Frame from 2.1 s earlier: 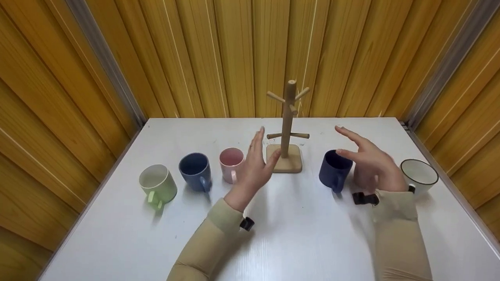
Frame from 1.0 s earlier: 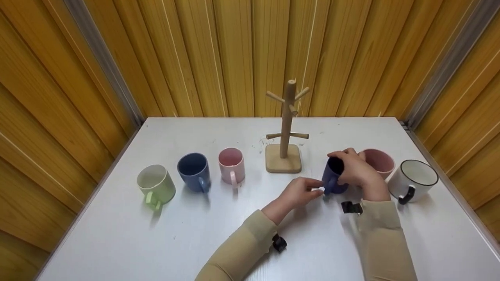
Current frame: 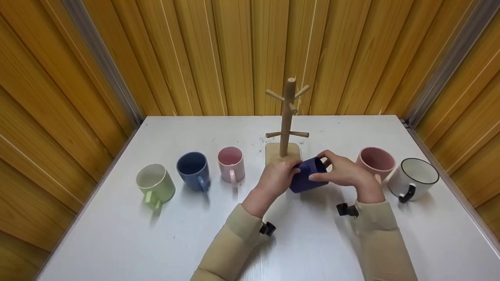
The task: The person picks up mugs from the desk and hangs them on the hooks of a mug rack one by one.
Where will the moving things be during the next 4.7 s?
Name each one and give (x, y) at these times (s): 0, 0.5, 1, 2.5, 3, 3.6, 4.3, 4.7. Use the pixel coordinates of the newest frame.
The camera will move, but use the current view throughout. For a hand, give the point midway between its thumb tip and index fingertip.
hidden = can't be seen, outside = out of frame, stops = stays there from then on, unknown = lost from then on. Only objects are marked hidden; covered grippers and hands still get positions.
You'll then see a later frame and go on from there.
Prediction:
navy blue mug: (309, 175) (294, 168) (291, 160) (275, 151) (278, 150) (278, 151) (275, 148) (274, 147)
left hand: (305, 169) (291, 154) (282, 162) (267, 150) (272, 146) (273, 146) (271, 133) (271, 131)
right hand: (317, 171) (303, 170) (303, 162) (287, 152) (287, 154) (308, 139) (302, 150) (294, 152)

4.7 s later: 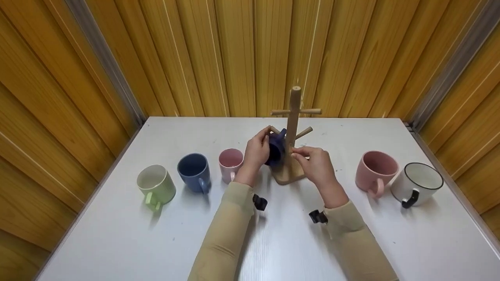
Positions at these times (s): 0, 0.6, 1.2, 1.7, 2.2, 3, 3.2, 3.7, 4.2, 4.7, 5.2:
large salmon pink mug: (377, 173) (377, 173) (377, 173) (377, 173) (370, 174) (331, 175) (323, 175) (308, 174) (299, 170) (296, 169) (293, 168)
left hand: (273, 133) (296, 151) (296, 151) (296, 151) (296, 152) (296, 151) (294, 158) (298, 182) (291, 178) (286, 174) (283, 171)
right hand: (296, 155) (298, 155) (333, 152) (373, 175) (376, 174) (343, 165) (335, 164) (321, 162) (312, 161) (309, 159) (305, 160)

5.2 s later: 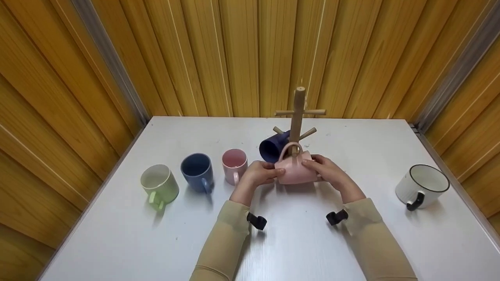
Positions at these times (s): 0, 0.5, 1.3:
left hand: (286, 172) (284, 173) (302, 154)
right hand: (309, 161) (310, 161) (320, 135)

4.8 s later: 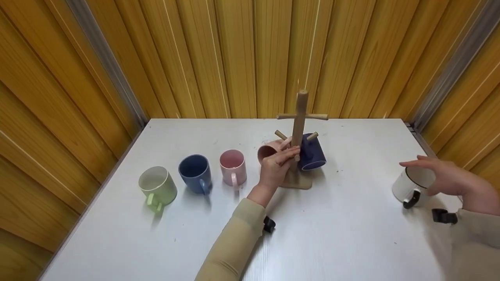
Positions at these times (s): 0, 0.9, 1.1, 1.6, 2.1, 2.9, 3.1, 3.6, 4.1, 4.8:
white mug with black handle: (412, 185) (389, 183) (369, 185) (327, 180) (305, 176) (299, 175) stops
left hand: (302, 156) (302, 156) (301, 157) (312, 183) (297, 180) (291, 178) (290, 177) (288, 178) (253, 171) (237, 186)
right hand: (419, 182) (398, 179) (380, 177) (339, 169) (317, 171) (312, 171) stops

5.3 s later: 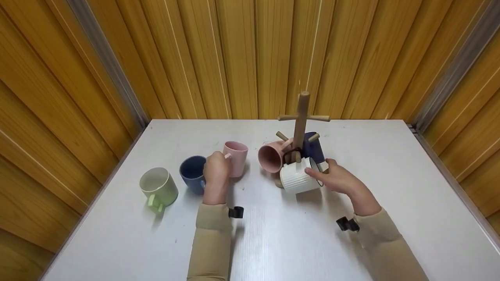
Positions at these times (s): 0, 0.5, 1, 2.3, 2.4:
small pale pink mug: (236, 158) (239, 156) (261, 175) (281, 150) (280, 144)
left hand: (231, 161) (233, 154) (257, 170) (269, 151) (268, 146)
right hand: (320, 168) (315, 156) (292, 177) (300, 154) (301, 147)

